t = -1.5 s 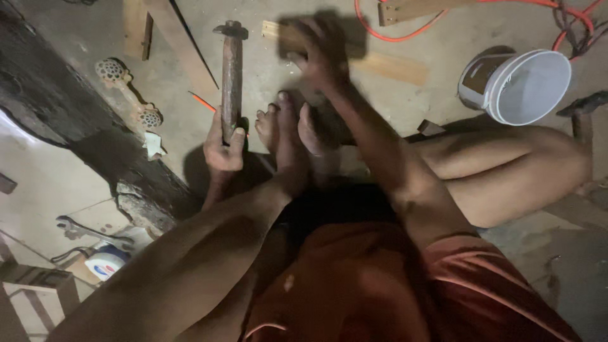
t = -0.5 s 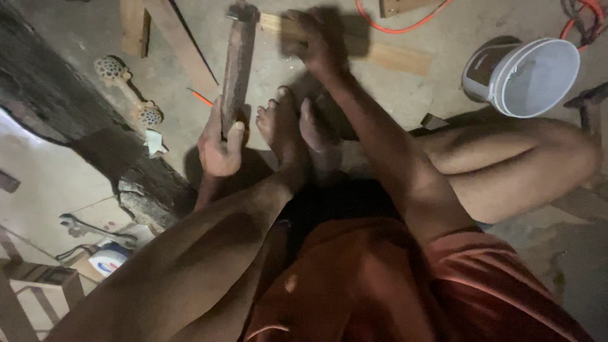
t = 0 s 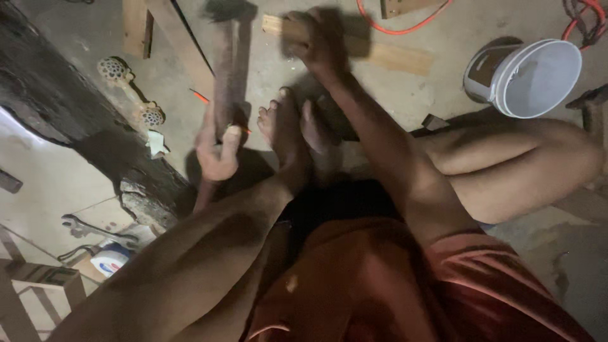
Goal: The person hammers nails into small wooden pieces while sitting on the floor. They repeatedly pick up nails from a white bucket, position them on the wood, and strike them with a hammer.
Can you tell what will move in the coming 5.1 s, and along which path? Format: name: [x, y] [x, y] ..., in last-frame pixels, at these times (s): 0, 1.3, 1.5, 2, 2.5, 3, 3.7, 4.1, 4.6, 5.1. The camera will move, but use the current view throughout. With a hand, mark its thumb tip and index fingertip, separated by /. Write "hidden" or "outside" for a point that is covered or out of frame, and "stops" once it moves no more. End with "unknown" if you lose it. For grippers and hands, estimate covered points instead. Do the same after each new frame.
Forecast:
hammer with wooden handle: [226, 66] [237, 77] [221, 57] [241, 72] [230, 92] [227, 90] [239, 91] [234, 89] [233, 92] [243, 88]
short light wooden slat: [346, 44] [347, 49] [347, 48] [348, 48] [344, 48] [389, 42] [360, 53] stops
small metal nail: hidden hidden hidden hidden hidden hidden hidden hidden [529, 75] [427, 63]
left hand: [233, 125]/[221, 95] [236, 125]/[234, 106] [231, 118]/[226, 92] [236, 121]/[231, 99] [238, 126]/[241, 120] [274, 109]/[267, 110] [272, 109]/[273, 115] [284, 95]/[279, 102] [252, 128]/[252, 124] [252, 132]/[250, 119]
right hand: [291, 52]/[293, 16] [291, 47]/[292, 18] [290, 49]/[292, 20] [290, 47]/[291, 19] [307, 48]/[307, 20] [394, 35]/[419, 13] [529, 70]/[536, 58] [498, 80]/[502, 75] [535, 80]/[536, 68] [389, 74]/[389, 51]

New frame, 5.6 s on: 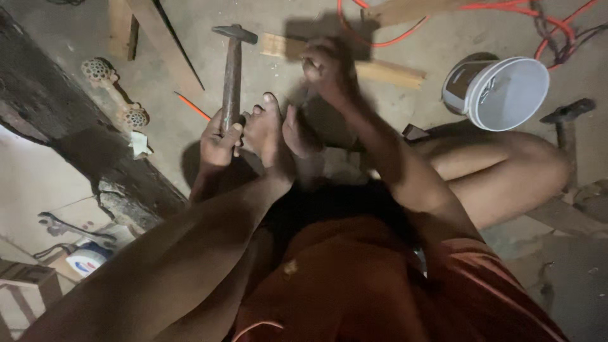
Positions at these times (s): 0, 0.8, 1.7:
hammer with wooden handle: [232, 79] [232, 87] [238, 91]
short light wooden slat: [344, 62] [344, 62] [314, 58]
left hand: [238, 125]/[239, 114] [237, 133]/[240, 128] [243, 127]/[243, 116]
right hand: [306, 58]/[304, 52] [279, 29]/[285, 32] [278, 16]/[290, 21]

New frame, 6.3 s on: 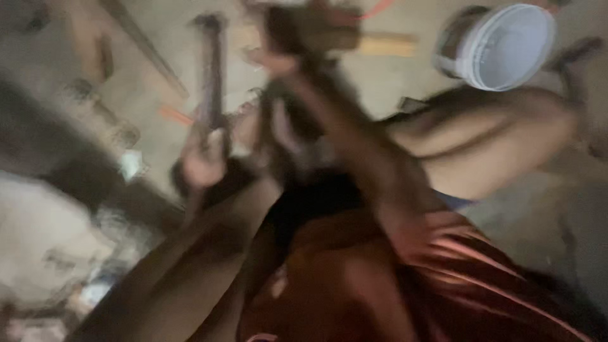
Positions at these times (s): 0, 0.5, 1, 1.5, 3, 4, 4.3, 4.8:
hammer with wooden handle: [210, 74] [202, 94] [202, 89] [202, 91] [204, 91] [204, 98] [200, 90] [200, 89]
small metal nail: hidden hidden hidden hidden hidden [328, 64] [285, 42] [284, 51]
left hand: [219, 135]/[207, 119] [220, 135]/[222, 131] [220, 130]/[219, 121] [220, 130]/[217, 119] [225, 132]/[223, 124] [221, 126]/[212, 113] stops

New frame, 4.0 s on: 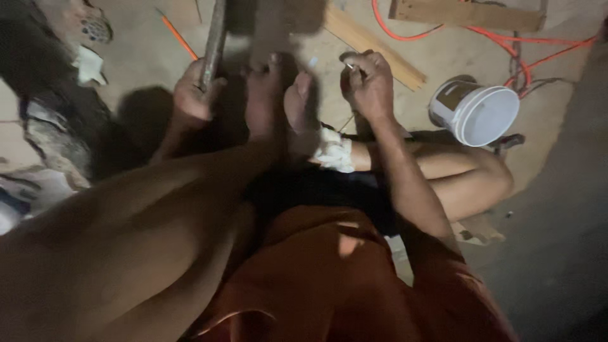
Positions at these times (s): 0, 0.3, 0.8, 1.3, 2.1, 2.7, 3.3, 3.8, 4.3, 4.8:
hammer with wooden handle: [216, 38] [219, 27] [218, 26] [217, 26] [218, 26] [219, 30] [218, 34] [219, 35] [219, 34] [220, 24]
short light wooden slat: [361, 40] [361, 40] [361, 40] [361, 40] [361, 40] [361, 40] [350, 29] stops
small metal nail: [352, 66] [325, 27] [318, 34] [326, 36] [324, 24] [318, 1] outside outside outside hidden
right hand: [353, 69]/[347, 59] [327, 38]/[327, 26] [318, 41]/[317, 36] [326, 48]/[324, 46] [325, 31]/[328, 27] [322, 3]/outside outside outside outside outside

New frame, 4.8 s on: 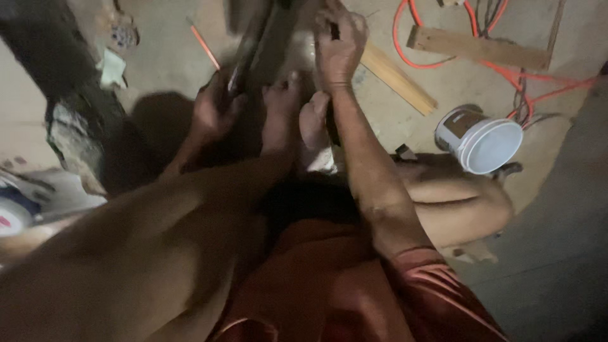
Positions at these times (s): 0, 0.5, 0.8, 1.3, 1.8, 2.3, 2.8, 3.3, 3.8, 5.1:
hammer with wooden handle: [249, 43] [266, 53] [270, 50] [255, 36] [259, 43] [254, 41] [260, 43] [261, 49] [239, 47] [233, 104]
short light wooden slat: [375, 61] [375, 71] [374, 72] [371, 68] [368, 68] [369, 68] [369, 67] [370, 69] [371, 68] [389, 86]
left hand: [241, 96]/[235, 73] [254, 104]/[244, 66] [250, 103]/[241, 66] [245, 96]/[230, 59] [247, 103]/[235, 67] [247, 100]/[235, 62] [249, 103]/[239, 66] [247, 101]/[241, 66] [233, 105]/[233, 80] [305, 95]/[300, 79]
right hand: [323, 18]/[329, 1] [314, 18]/[320, 12] [313, 20]/[319, 15] [307, 25]/outside [316, 43]/[337, 14] [318, 41]/[338, 11] [318, 42]/[338, 14] [318, 41]/[334, 19] [320, 48]/[343, 11] [376, 98]/[397, 65]

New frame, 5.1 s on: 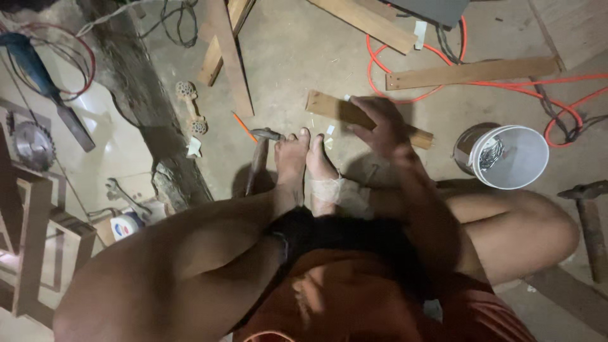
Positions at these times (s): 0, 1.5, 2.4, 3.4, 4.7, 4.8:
hammer with wooden handle: [259, 160] [236, 163] stops
short light wooden slat: [369, 120] [368, 86] [416, 223] [388, 217] [374, 202] [378, 198]
long brown wooden slat: [231, 52] [208, 33] [282, 158] [310, 149] [340, 146] [346, 143]
left hand: [307, 143]/[302, 132] [244, 102]/[231, 90] [329, 139]/[339, 114] [347, 160]/[351, 124] [357, 170]/[359, 129] [357, 168]/[362, 128]
right hand: [352, 130]/[355, 100] [358, 93]/[369, 62] [366, 194]/[385, 156] [337, 172]/[348, 134] [339, 168]/[352, 136] [343, 166]/[360, 137]

